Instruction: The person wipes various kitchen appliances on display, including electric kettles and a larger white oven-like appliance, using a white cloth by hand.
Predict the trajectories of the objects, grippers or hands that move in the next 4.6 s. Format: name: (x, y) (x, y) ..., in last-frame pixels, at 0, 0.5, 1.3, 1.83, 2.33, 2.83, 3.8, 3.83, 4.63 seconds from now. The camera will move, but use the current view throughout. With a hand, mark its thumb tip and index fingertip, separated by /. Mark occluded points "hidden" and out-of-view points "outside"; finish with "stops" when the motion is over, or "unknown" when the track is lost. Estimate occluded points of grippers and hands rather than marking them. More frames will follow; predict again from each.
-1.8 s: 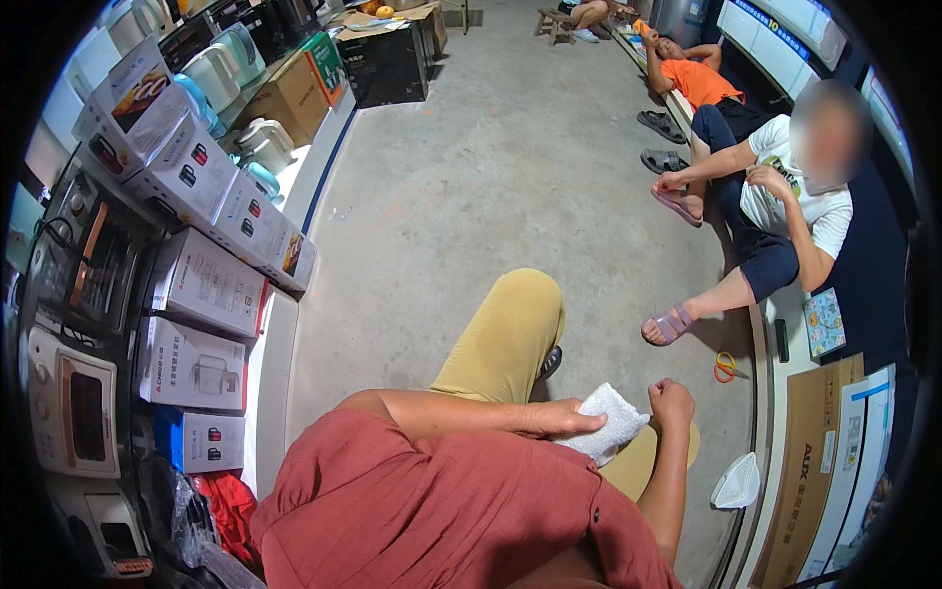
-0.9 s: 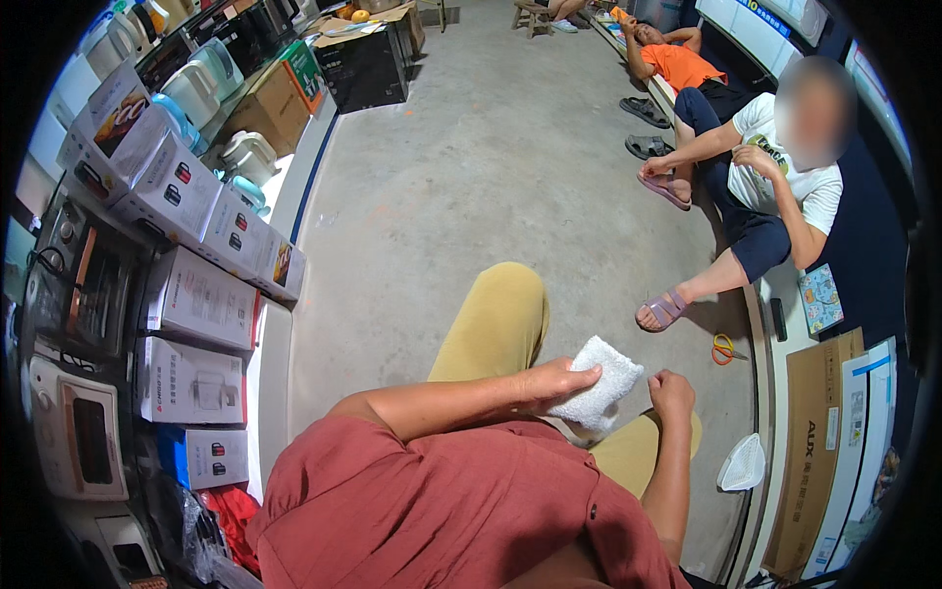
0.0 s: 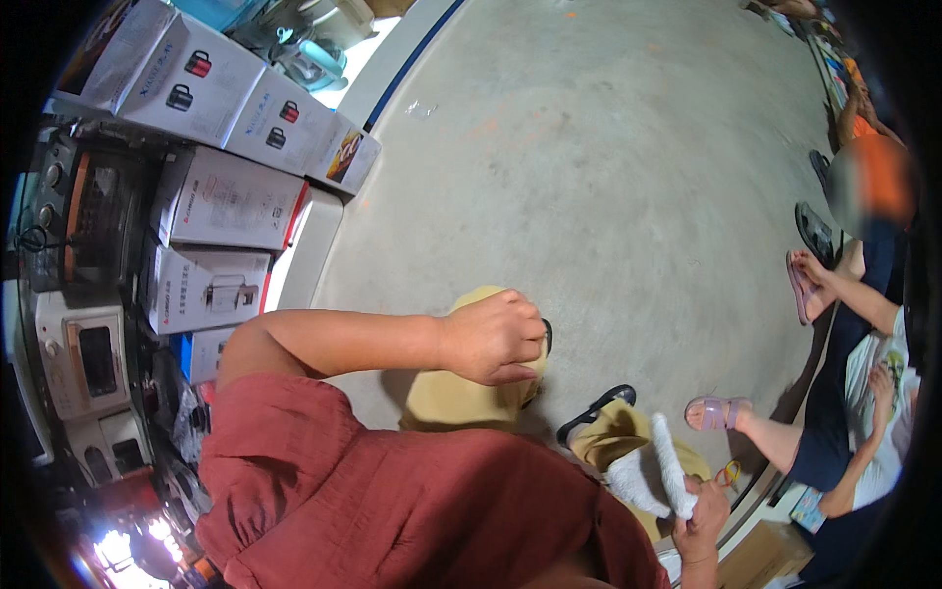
white cloth: (658, 474) (650, 442) (680, 310) (739, 79) outside outside hidden hidden hidden
left hand: (526, 374)/(533, 356) (499, 410)/(514, 387) (477, 433)/(483, 431) (523, 154)/(522, 197) (476, 73)/(472, 99) (639, 178)/(649, 219) unknown
right hand: (676, 502)/(684, 489) (684, 470)/(683, 453) (710, 328)/(705, 319) (741, 91)/(732, 92) outside outside unknown

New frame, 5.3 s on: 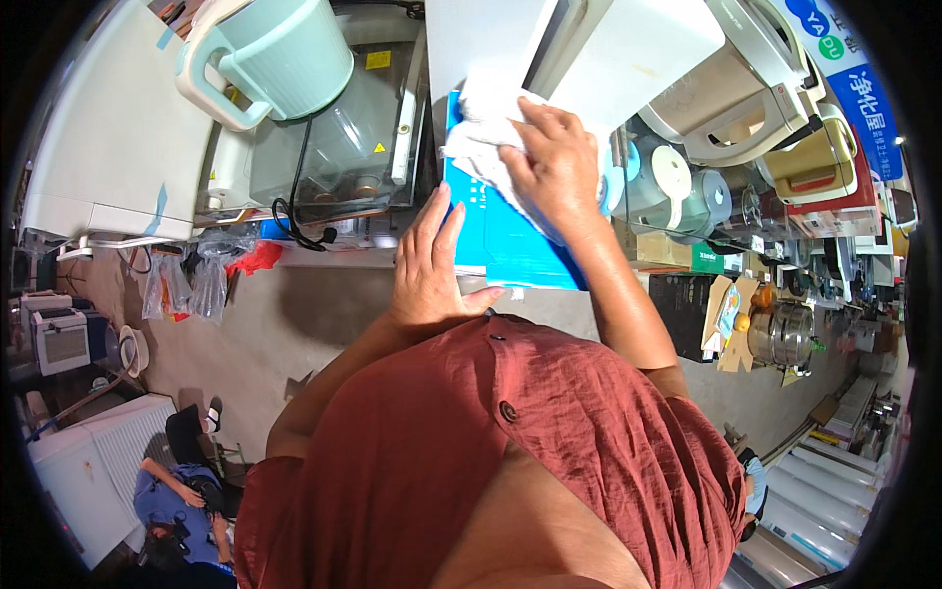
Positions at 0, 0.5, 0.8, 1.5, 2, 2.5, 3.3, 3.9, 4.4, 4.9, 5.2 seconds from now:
white cloth: (496, 147) (531, 169) (476, 209) (532, 174) (738, 104) outside outside outside outside outside outside
left hand: (490, 282)/(456, 202) (491, 282)/(467, 222) (480, 283)/(458, 227) (477, 276)/(460, 227) (483, 279)/(449, 227) (490, 293)/(457, 231) (482, 278)/(462, 230) stops
right hand: (510, 155)/(515, 126) (550, 184)/(550, 157) (494, 232)/(483, 195) (555, 201)/(544, 167) (736, 134)/(750, 93) outside unknown

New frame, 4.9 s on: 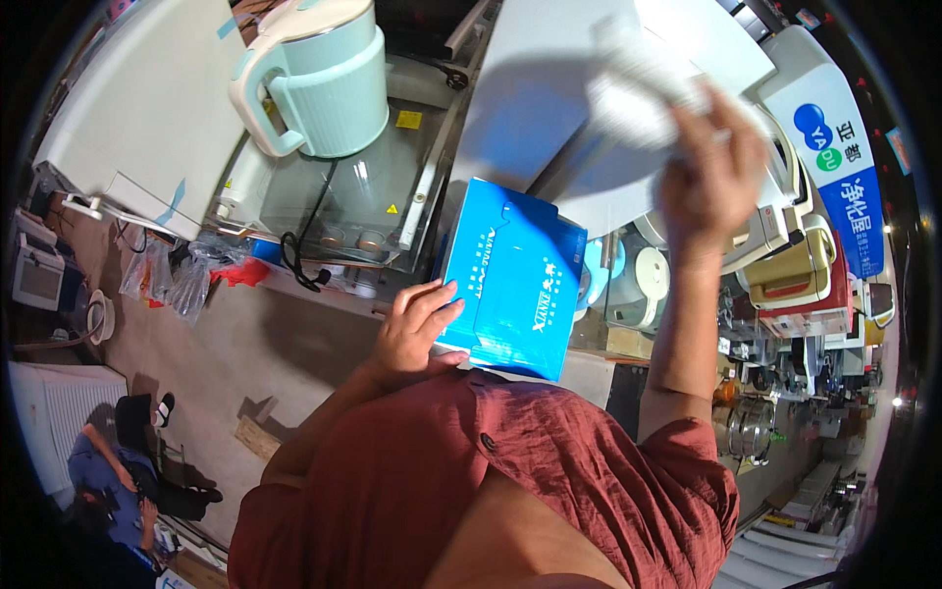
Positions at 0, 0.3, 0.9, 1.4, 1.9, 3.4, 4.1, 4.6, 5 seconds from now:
white cloth: (642, 85) (664, 113) (706, 97) (691, 172) (615, 318) (729, 325) (669, 307) (688, 322) (759, 353)
left hand: (467, 353)/(462, 303) (467, 354)/(461, 304) (466, 356)/(456, 304) (461, 352)/(456, 303) (443, 347)/(441, 301) (597, 324)/(610, 291) (567, 312)/(566, 274) (551, 293)/(526, 273) (510, 279)/(499, 275)
right hand: (668, 136)/(662, 110) (656, 157)/(646, 136) (721, 134)/(713, 105) (688, 119)/(691, 82) (645, 351)/(646, 323) (717, 334)/(731, 324) (661, 332)/(673, 304) (678, 359)/(690, 329) (752, 364)/(759, 354)

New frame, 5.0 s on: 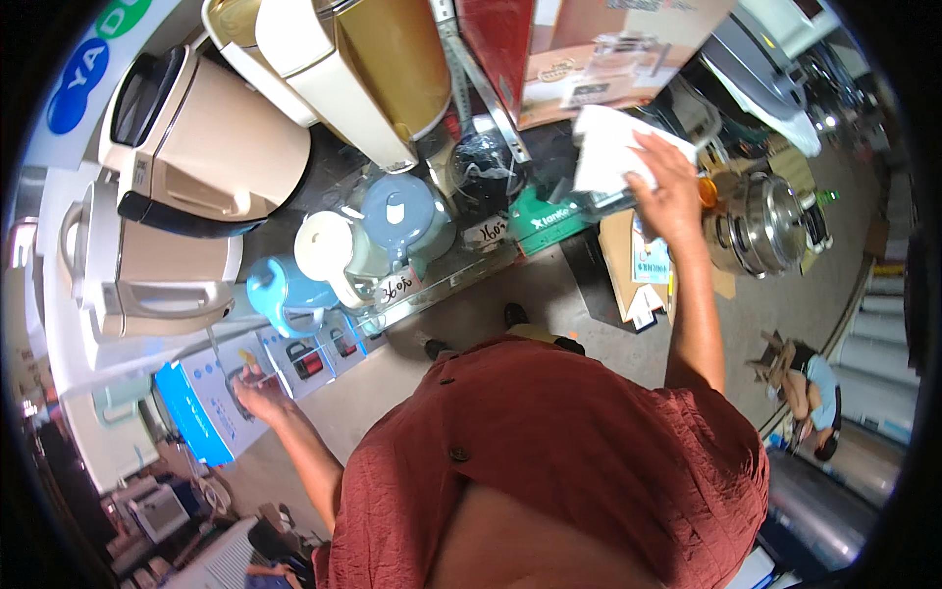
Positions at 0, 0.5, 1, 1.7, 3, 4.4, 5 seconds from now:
white cloth: (621, 152) (428, 261) (342, 317) (285, 354) (48, 329) (186, 315) (122, 170)
left hand: (231, 380)/(239, 370) (238, 385)/(240, 379) (256, 369)/(251, 362) (274, 361)/(267, 352) (59, 351)/(31, 347) (216, 368)/(152, 337) (181, 277)/(145, 273)
right hand: (621, 179)/(623, 151) (464, 294)/(427, 276) (378, 331)/(339, 318) (311, 345)/(280, 338) (344, 292)/(337, 288) (213, 351)/(174, 297) (87, 180)/(89, 140)

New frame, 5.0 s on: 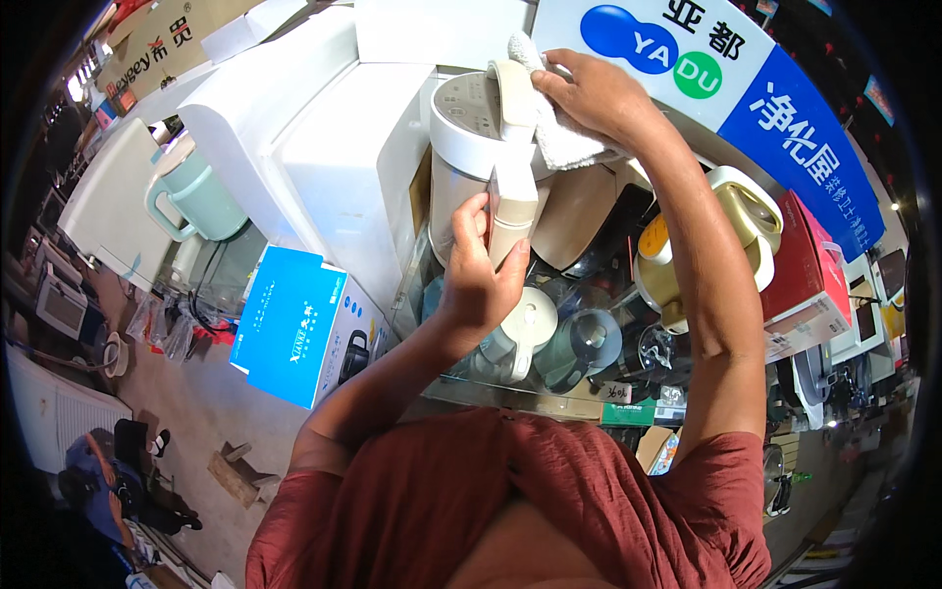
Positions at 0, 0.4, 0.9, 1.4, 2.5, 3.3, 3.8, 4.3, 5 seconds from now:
white cloth: (559, 121) (611, 128) (498, 140) (427, 140) (670, 188) (735, 152) (764, 247) (764, 186) (677, 333)
left hand: (519, 243)/(488, 196) (517, 244)/(488, 196) (528, 247)/(489, 198) (517, 247)/(486, 200) (496, 240)/(467, 203) (487, 238)/(455, 204) (481, 236)/(453, 204) (479, 236)/(452, 204) (466, 230)/(440, 200)
right hand: (545, 80)/(556, 59) (613, 115)/(579, 59) (533, 117)/(484, 83) (472, 138)/(449, 118) (675, 156)/(675, 136) (748, 181)/(750, 146) (776, 247)/(777, 218) (773, 191)/(766, 183) (682, 357)/(681, 342)

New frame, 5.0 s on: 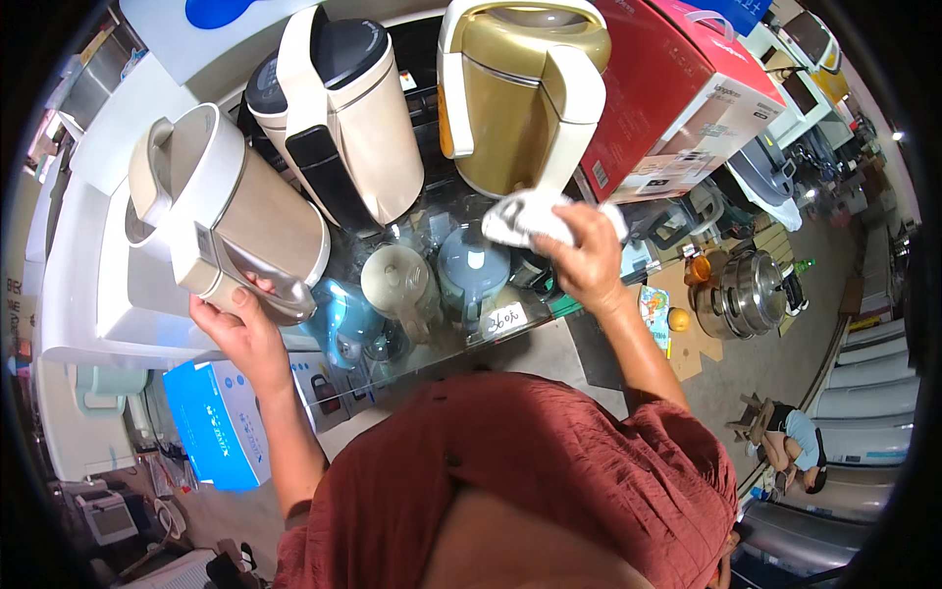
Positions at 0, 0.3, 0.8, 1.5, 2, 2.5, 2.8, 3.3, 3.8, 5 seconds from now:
white cloth: (533, 219) (468, 145) (473, 263) (557, 230) (563, 231) (544, 145) (544, 186) (505, 235) (533, 256) (564, 255)
gold kettle-shaped soy milk maker with cream handle: (521, 97) (521, 97) (521, 97) (520, 116) (518, 111) (508, 114) (509, 113) (502, 136) (503, 123) (503, 123)
left hand: (234, 286)/(206, 274) (228, 290)/(206, 280) (224, 303)/(196, 294) (533, 200)/(519, 169) (493, 172)/(483, 171) (476, 167)/(470, 177) (481, 166)/(473, 181) (474, 181)/(447, 162) (357, 419)/(352, 414) (472, 343)/(476, 339)
right hand: (558, 241)/(540, 229) (497, 200)/(488, 170) (500, 277)/(485, 256) (562, 218)/(566, 194) (573, 231)/(576, 209) (538, 154)/(570, 122) (550, 170)/(562, 142) (511, 277)/(512, 243) (549, 284)/(541, 253) (594, 265)/(576, 248)

